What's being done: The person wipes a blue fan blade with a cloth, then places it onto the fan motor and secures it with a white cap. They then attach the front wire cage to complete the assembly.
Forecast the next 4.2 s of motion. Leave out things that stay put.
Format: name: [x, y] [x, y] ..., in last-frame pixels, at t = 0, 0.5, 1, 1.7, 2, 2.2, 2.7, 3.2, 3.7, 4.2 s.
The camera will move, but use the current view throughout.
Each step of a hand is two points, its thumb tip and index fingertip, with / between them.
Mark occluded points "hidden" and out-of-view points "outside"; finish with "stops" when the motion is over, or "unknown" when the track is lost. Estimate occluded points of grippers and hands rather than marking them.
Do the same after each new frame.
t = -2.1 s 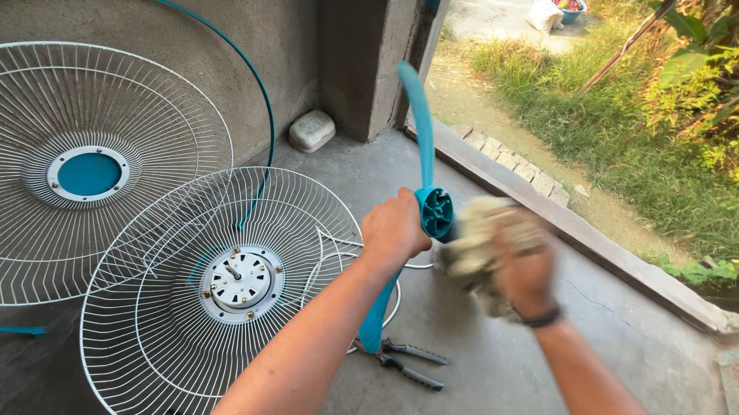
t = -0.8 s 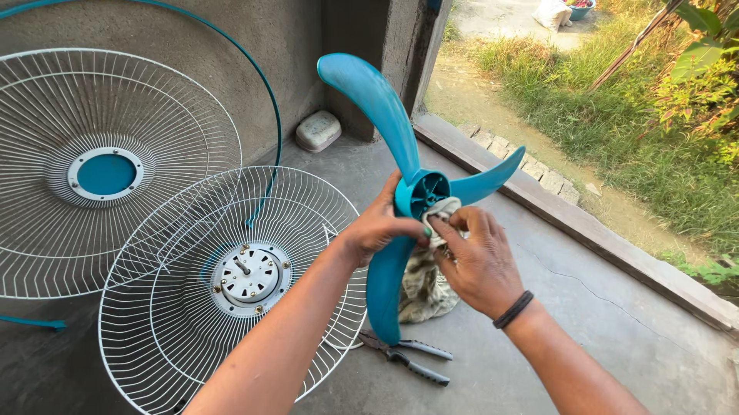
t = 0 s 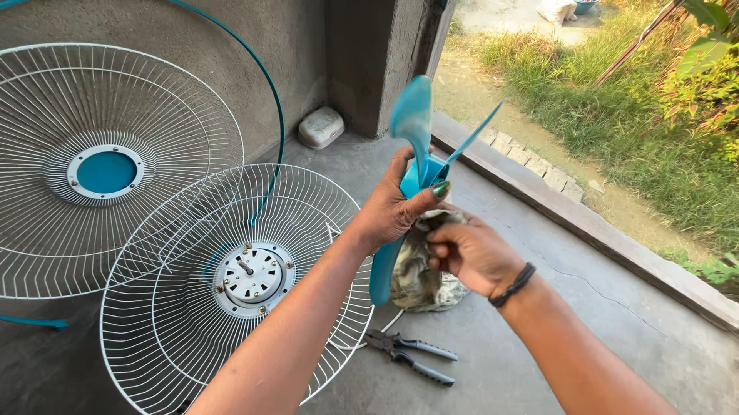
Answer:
blue three-blade fan propeller: [423, 179] [420, 186] [405, 192] [433, 200] [445, 201] [439, 200] [421, 186] [420, 164] [412, 156] [422, 167]
dirty beige cloth: [425, 265] [424, 265] [490, 273] [427, 272] [435, 271] [452, 261] [424, 265] [426, 252] [446, 223] [433, 243]
left hand: [440, 189]/[426, 151] [434, 191]/[421, 163] [394, 176]/[403, 160] [439, 198]/[441, 171] [451, 200]/[452, 168] [446, 197]/[446, 166] [433, 180]/[429, 160] [439, 164]/[427, 144] [419, 144]/[409, 126] [425, 158]/[425, 136]
right hand: [428, 235]/[415, 207] [429, 239]/[418, 220] [571, 232]/[551, 223] [443, 244]/[431, 218] [463, 248]/[457, 231] [509, 234]/[511, 225] [436, 238]/[434, 219] [440, 205]/[434, 197] [470, 190]/[476, 180] [449, 196]/[448, 188]

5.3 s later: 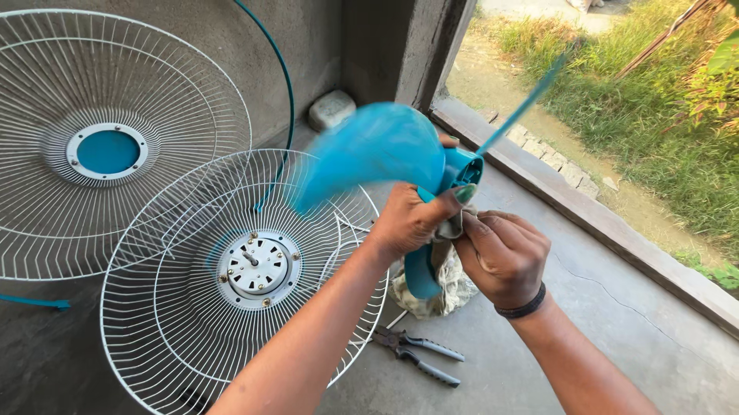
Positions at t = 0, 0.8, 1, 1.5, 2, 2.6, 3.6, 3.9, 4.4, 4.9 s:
blue three-blade fan propeller: [453, 171] [452, 183] [450, 169] [427, 177] [414, 195] [404, 224] [413, 216] [408, 214] [382, 199] [407, 169]
dirty beige cloth: [445, 271] [429, 288] [431, 283] [437, 283] [450, 260] [435, 280] [430, 283] [425, 280] [444, 246] [406, 229]
left hand: [470, 194]/[458, 153] [446, 195]/[445, 144] [457, 172]/[446, 140] [436, 170]/[425, 154] [407, 159]/[426, 176] [407, 182]/[419, 206] [434, 201]/[436, 175] [436, 202]/[430, 182] [351, 191]/[384, 153] [390, 171]/[414, 145]
right hand: [460, 229]/[464, 217] [441, 243]/[439, 212] [433, 225]/[434, 203] [420, 224]/[413, 213] [471, 203]/[455, 188] [447, 238]/[431, 223] [437, 203]/[443, 214] [422, 200]/[436, 199] [478, 204]/[487, 175] [389, 231]/[408, 194]

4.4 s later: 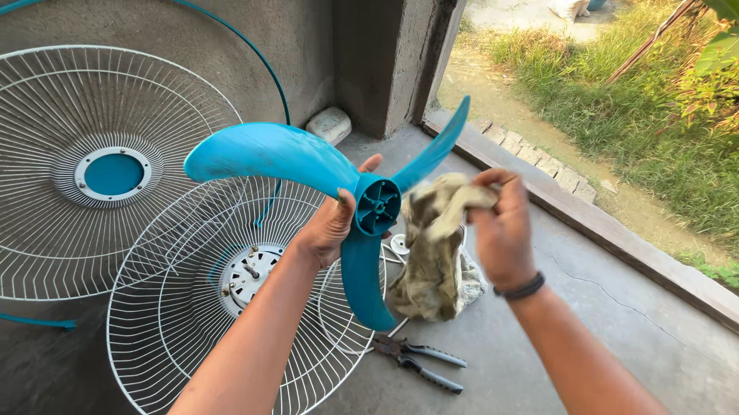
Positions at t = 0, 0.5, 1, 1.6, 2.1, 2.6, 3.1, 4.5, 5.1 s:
blue three-blade fan propeller: [374, 204] [395, 175] [393, 167] [404, 177] [391, 196] [386, 212] [388, 249] [379, 224] [387, 204]
dirty beige cloth: [436, 248] [396, 232] [399, 244] [414, 248] [444, 240] [431, 259] [427, 285] [429, 310] [446, 266]
left hand: [341, 197]/[375, 162] [377, 177]/[402, 152] [396, 180]/[400, 143] [395, 184]/[420, 158] [371, 163]/[409, 189] [385, 175]/[404, 204] [403, 207]/[415, 223] [361, 179]/[387, 208] [389, 173]/[402, 195]
right hand: [467, 205]/[474, 177] [382, 234]/[396, 198] [415, 213]/[421, 177] [413, 221]/[430, 178] [467, 181]/[465, 167] [429, 205]/[413, 191] [425, 235]/[421, 238] [421, 229]/[405, 218] [465, 188]/[463, 172]

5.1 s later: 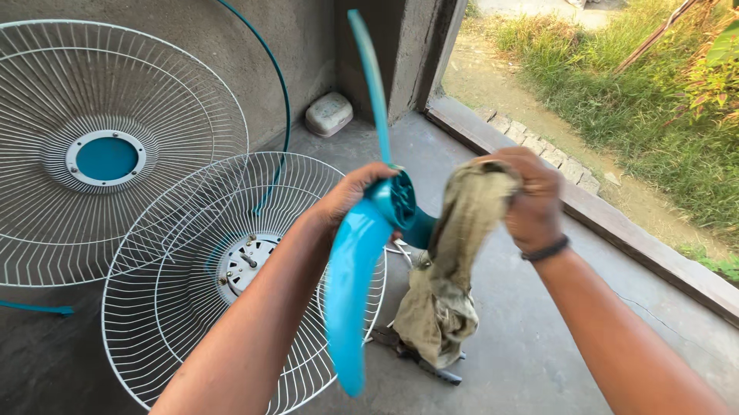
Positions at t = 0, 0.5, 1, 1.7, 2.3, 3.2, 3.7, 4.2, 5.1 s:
blue three-blade fan propeller: [393, 199] [378, 201] [379, 194] [385, 192] [431, 182] [475, 213] [457, 187] [442, 165] [451, 199]
dirty beige cloth: [453, 265] [416, 277] [412, 274] [406, 279] [406, 282] [415, 294] [435, 290] [423, 276] [435, 286]
left hand: [395, 167]/[408, 189] [387, 163]/[400, 181] [384, 161]/[398, 184] [397, 165]/[412, 183] [434, 229]/[427, 153] [444, 238]/[465, 164] [446, 223]/[426, 152] [436, 203]/[417, 138] [452, 139]/[415, 143]
right hand: [475, 184]/[474, 168] [408, 214]/[399, 185] [413, 212]/[407, 189] [415, 229]/[416, 204] [447, 183]/[456, 161] [484, 181]/[466, 178] [497, 202]/[487, 188] [470, 166]/[472, 159] [502, 168]/[487, 158]

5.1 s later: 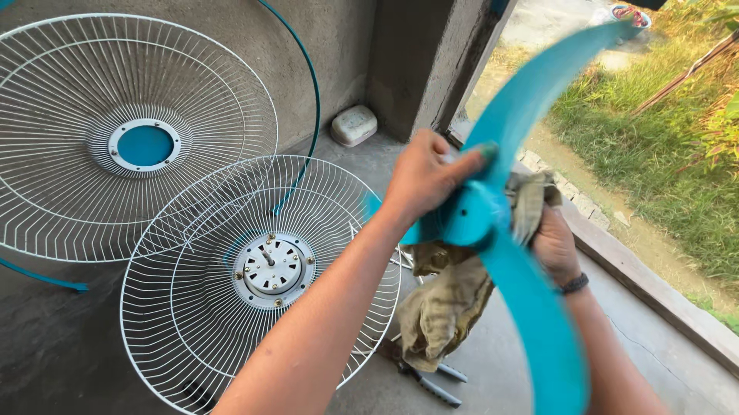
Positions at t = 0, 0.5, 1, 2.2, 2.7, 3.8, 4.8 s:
blue three-blade fan propeller: [475, 214] [458, 175] [474, 170] [472, 169] [462, 150] [280, 179] [290, 229]
dirty beige cloth: [456, 294] [486, 258] [479, 231] [508, 176] [424, 292] [347, 286] [347, 286]
left hand: [483, 158]/[444, 158] [424, 152]/[441, 163] [472, 137]/[458, 141] [451, 144]/[456, 160] [431, 134]/[443, 151] [267, 156]/[261, 159] [283, 214]/[271, 220]
right hand: [525, 190]/[512, 179] [554, 210]/[532, 194] [514, 169]/[506, 165] [519, 169]/[508, 157] [509, 205]/[518, 178] [457, 249]/[458, 225] [284, 252]/[280, 216]

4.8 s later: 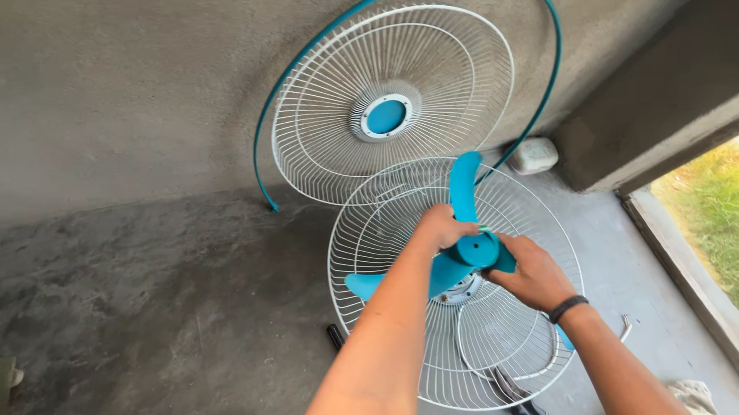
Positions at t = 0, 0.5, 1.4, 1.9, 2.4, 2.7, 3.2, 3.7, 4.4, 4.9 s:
blue three-blade fan propeller: [476, 248] [465, 253] [465, 253] [461, 251] [464, 250] [463, 251] [460, 248] [463, 251] [490, 261] [525, 273]
rear wire cage with fan motor: [454, 282] [454, 282] [454, 282] [454, 282] [454, 282] [448, 273] [448, 268] [447, 271] [469, 277] [498, 288]
left hand: [478, 232]/[457, 231] [464, 241]/[457, 234] [471, 247]/[462, 239] [454, 234]/[437, 219] [439, 239]/[428, 219] [375, 202]/[354, 205] [359, 189]/[337, 200] [351, 190]/[337, 200] [396, 198]/[369, 206] [407, 193]/[392, 210]
right hand: [484, 275]/[489, 237] [482, 282]/[488, 241] [481, 281]/[487, 232] [469, 285]/[489, 239] [484, 275]/[461, 228] [477, 279]/[453, 225] [448, 270]/[484, 249] [498, 223]/[528, 202] [591, 284]/[583, 278] [628, 300]/[620, 295]

